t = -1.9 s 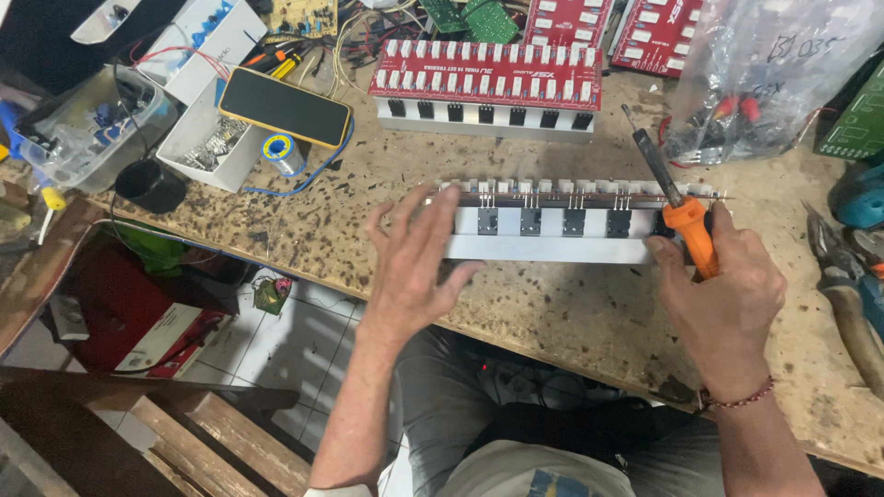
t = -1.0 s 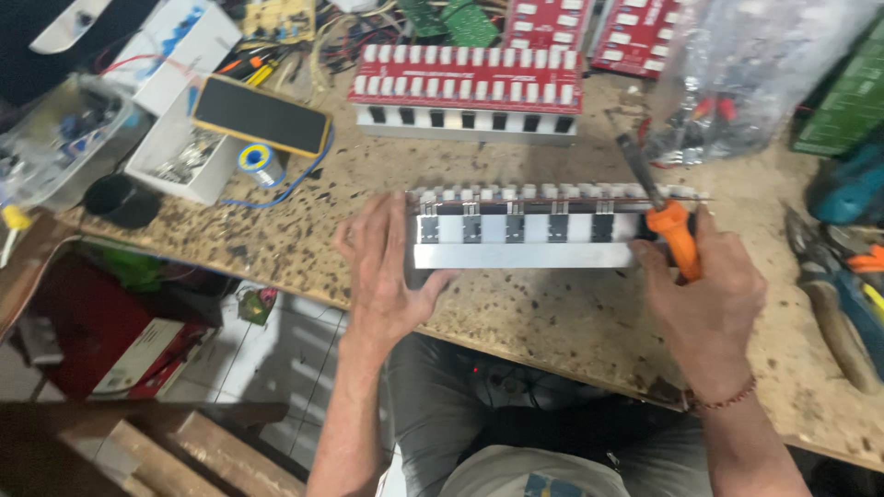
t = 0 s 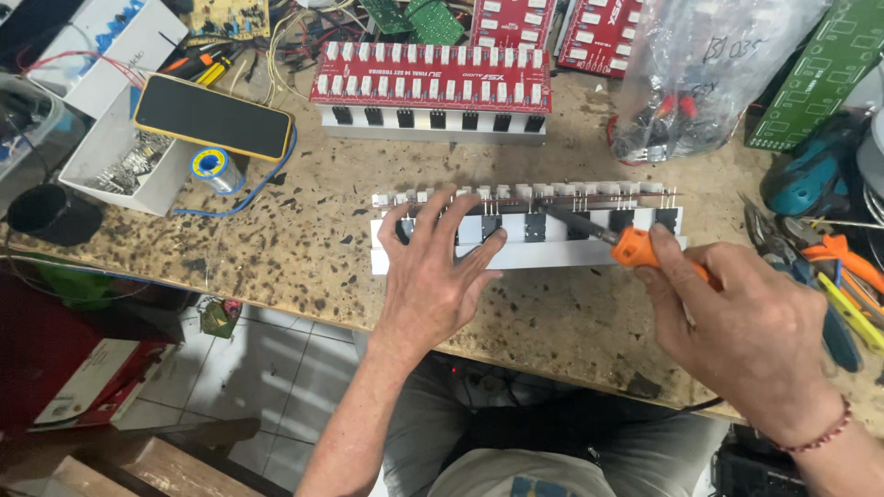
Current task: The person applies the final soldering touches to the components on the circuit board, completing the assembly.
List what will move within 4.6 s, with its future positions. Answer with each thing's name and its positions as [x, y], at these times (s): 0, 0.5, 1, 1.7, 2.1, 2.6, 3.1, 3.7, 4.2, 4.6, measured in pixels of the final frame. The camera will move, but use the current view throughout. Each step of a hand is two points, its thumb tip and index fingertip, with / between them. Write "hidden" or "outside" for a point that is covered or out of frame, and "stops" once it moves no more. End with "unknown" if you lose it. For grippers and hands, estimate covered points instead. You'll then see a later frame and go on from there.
orange-handled soldering iron: [628, 247] [608, 253] [608, 252] [605, 253] [605, 253] [606, 255] [606, 256] [598, 259] [593, 264] [593, 265]
right hand: [656, 263]/[651, 234] [634, 270]/[624, 234] [635, 267]/[622, 230] [627, 269]/[624, 238] [629, 270]/[624, 241] [635, 267]/[621, 236] [635, 268]/[619, 235] [645, 262]/[621, 258] [634, 264]/[622, 276] [625, 268]/[624, 282]

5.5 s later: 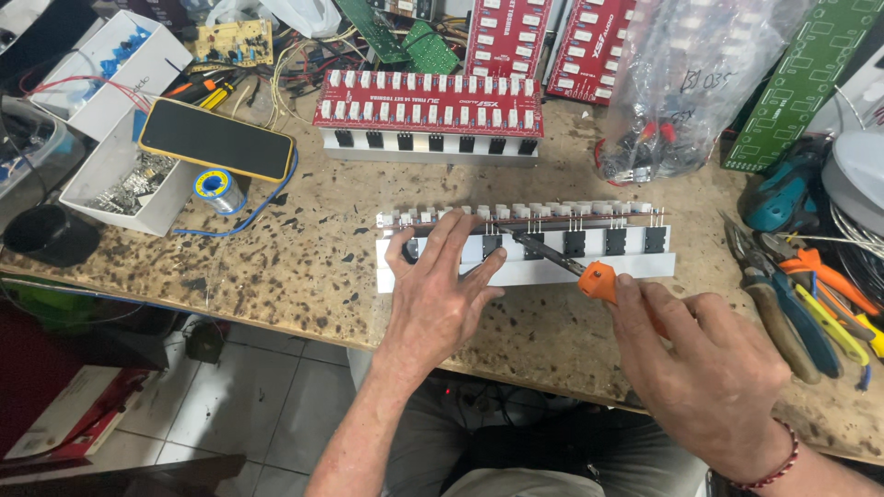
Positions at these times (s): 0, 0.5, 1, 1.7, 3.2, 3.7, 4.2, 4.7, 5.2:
orange-handled soldering iron: [595, 280] [627, 280] [690, 250] [721, 247] [594, 282] [587, 274] stops
left hand: [496, 290]/[500, 255] [498, 293]/[501, 257] [502, 287]/[505, 255] [503, 278]/[486, 253] [494, 279]/[480, 248] [490, 280]/[479, 245] [482, 274]/[491, 243] [481, 278]/[492, 253] [483, 276]/[492, 253]
right hand: [623, 283]/[624, 290] [639, 291]/[660, 287] [697, 268]/[718, 253] [702, 263]/[702, 282] [619, 301]/[616, 276] [614, 288]/[602, 273] [624, 283]/[605, 278] stops

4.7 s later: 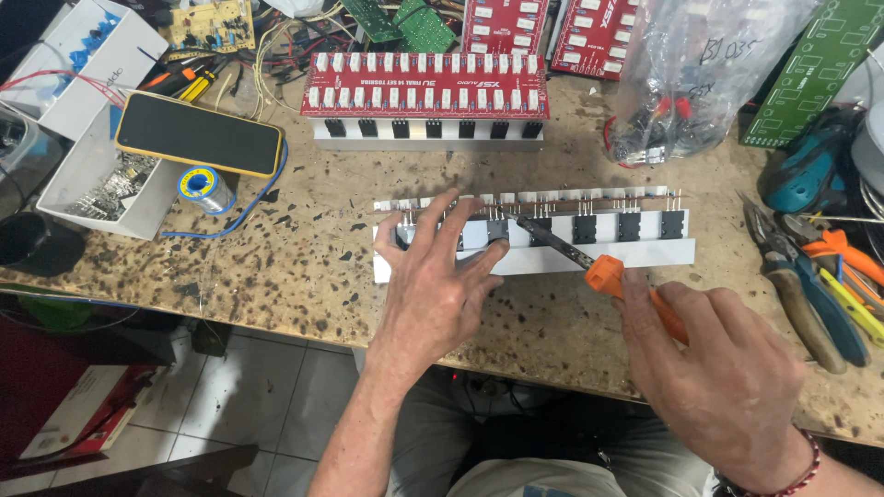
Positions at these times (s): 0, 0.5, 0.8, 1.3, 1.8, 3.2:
orange-handled soldering iron: [602, 273] [603, 274] [608, 279] [656, 275] [705, 267] [745, 253]
left hand: [487, 278]/[499, 253] [489, 276]/[498, 253] [491, 279]/[499, 255] [493, 281]/[500, 256] [500, 272]/[511, 237] [488, 282]/[528, 241]
right hand: [648, 286]/[624, 282] [652, 285]/[625, 283] [646, 289]/[629, 290] [672, 296]/[686, 275] [721, 293]/[739, 273] [715, 272]/[745, 322]

